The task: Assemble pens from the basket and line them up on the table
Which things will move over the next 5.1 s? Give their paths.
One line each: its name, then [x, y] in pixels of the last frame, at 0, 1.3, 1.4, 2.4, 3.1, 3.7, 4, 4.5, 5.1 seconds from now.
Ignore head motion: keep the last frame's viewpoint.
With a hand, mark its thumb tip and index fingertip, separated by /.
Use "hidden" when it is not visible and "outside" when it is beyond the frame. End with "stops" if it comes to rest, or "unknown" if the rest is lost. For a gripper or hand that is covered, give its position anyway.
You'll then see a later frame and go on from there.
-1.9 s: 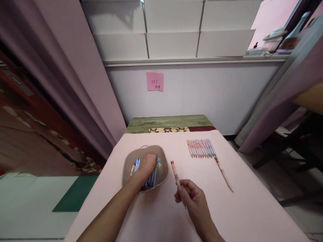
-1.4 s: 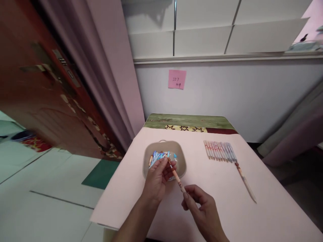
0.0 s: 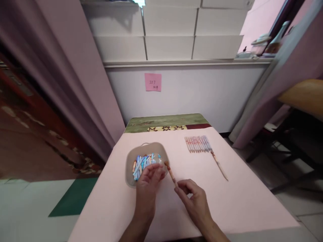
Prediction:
peach patterned pen: [175, 181] [218, 168] [218, 168] [204, 158] stops
left hand: [161, 168]/[160, 167] [154, 210]/[152, 217] [150, 215]/[148, 221] [118, 193]/[115, 192] [148, 169]/[152, 169] [126, 167]/[129, 169] [130, 171]/[133, 171] [147, 167]/[147, 170] [122, 166]/[126, 166]
right hand: [177, 188]/[177, 189] [220, 168]/[221, 169] [218, 168]/[219, 168] [200, 166]/[201, 167] [179, 159]/[180, 161] [145, 170]/[145, 171] [153, 163]/[152, 165] [158, 166]/[157, 167] [147, 158]/[147, 160]

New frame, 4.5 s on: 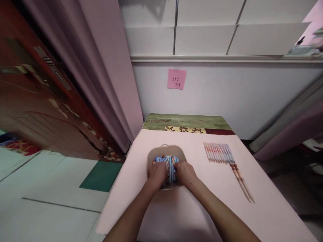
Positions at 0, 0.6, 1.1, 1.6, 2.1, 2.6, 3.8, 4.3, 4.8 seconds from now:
pale peach lower pen barrel: hidden [147, 173] [150, 173] [147, 170] [165, 167] [166, 171] [145, 176] [142, 171] [152, 167]
left hand: [167, 170]/[167, 172] [149, 170]/[151, 168] [151, 171]/[154, 167] [150, 173]/[150, 170] [167, 171]/[165, 169] [168, 175]/[167, 173] [148, 175]/[150, 171] [149, 173]/[151, 172] [159, 168]/[161, 170]
right hand: [178, 171]/[176, 171] [167, 160]/[166, 161] [165, 162]/[166, 163] [170, 161]/[169, 161] [186, 155]/[184, 154] [185, 159]/[182, 159] [161, 170]/[160, 171] [163, 168]/[162, 169] [177, 159]/[177, 157]

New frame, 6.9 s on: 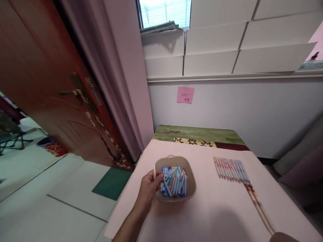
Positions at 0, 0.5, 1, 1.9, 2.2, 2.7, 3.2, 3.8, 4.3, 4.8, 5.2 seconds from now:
pale peach lower pen barrel: [154, 173] [155, 173] [152, 172] [150, 175] [156, 170] [163, 170] [154, 171] [158, 172] [161, 173] [166, 171] [163, 174]
left hand: [165, 174]/[163, 177] [165, 172]/[164, 174] [161, 172]/[159, 173] [160, 174]/[159, 176] [166, 173]/[164, 173] [173, 172]/[172, 172] [155, 168]/[156, 164] [153, 168]/[157, 173] [161, 166]/[168, 172] [176, 174]/[174, 174] [173, 175]/[171, 176]

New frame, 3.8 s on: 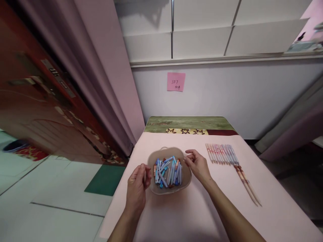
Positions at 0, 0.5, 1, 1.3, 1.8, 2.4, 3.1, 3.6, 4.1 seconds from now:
pale peach lower pen barrel: [150, 169] [154, 170] [159, 166] [156, 169] [150, 169] [141, 170] [144, 169] [150, 163] [153, 165]
left hand: [145, 165]/[150, 169] [154, 162]/[161, 167] [170, 168]/[168, 168] [167, 169]/[165, 171] [161, 168]/[159, 167] [153, 168]/[151, 166] [154, 166]/[153, 165] [162, 160]/[159, 160] [165, 163]/[163, 162]
right hand: [184, 157]/[185, 155] [178, 159]/[180, 160] [169, 163]/[171, 166] [168, 159]/[169, 164] [174, 165]/[172, 166] [175, 166]/[173, 168] unknown

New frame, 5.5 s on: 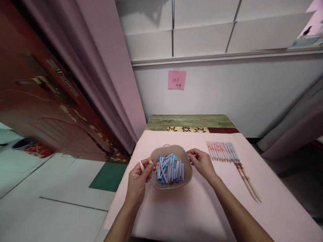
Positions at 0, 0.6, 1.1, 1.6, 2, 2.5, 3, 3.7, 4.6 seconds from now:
pale peach lower pen barrel: [142, 166] [143, 169] [144, 168] [142, 165] [141, 167] [143, 166] [146, 169] [154, 171] [141, 169]
peach patterned upper pen barrel: [151, 163] [152, 165] [153, 164] [151, 162] [151, 164] [152, 162] [157, 166] [165, 168] [150, 166]
left hand: [153, 164]/[152, 160] [154, 167]/[153, 164] [155, 166]/[154, 163] [152, 163]/[153, 160] [151, 165]/[151, 161] [153, 164]/[154, 161] [159, 169]/[157, 165] [166, 172]/[165, 168] [151, 167]/[152, 163]
right hand: [188, 154]/[186, 155] [172, 173]/[170, 173] [174, 168]/[172, 169] [173, 160]/[172, 161] [170, 161]/[169, 161] [166, 169]/[166, 171] [169, 169]/[169, 170] [169, 162]/[169, 160] [176, 164]/[175, 166]

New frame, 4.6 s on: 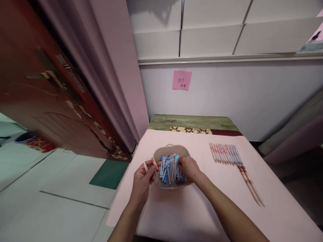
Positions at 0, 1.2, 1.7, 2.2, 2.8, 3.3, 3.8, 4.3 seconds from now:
pale peach lower pen barrel: [146, 167] [158, 164] [147, 167] [145, 167] [145, 165] [150, 163] [161, 164] [163, 169]
peach patterned upper pen barrel: [155, 164] [167, 163] [156, 163] [154, 164] [153, 160] [158, 158] [170, 162] [171, 166]
left hand: [157, 165]/[157, 161] [168, 164]/[168, 162] [158, 165]/[156, 160] [156, 164]/[155, 160] [156, 163]/[155, 160] [162, 161]/[160, 158] [173, 165]/[172, 161] [173, 170]/[173, 166]
right hand: [179, 164]/[179, 166] [170, 170]/[171, 174] [184, 156]/[181, 157] [174, 164]/[173, 163] [165, 157]/[165, 158] [173, 154]/[171, 153] [175, 156]/[177, 156] [174, 164]/[175, 165]

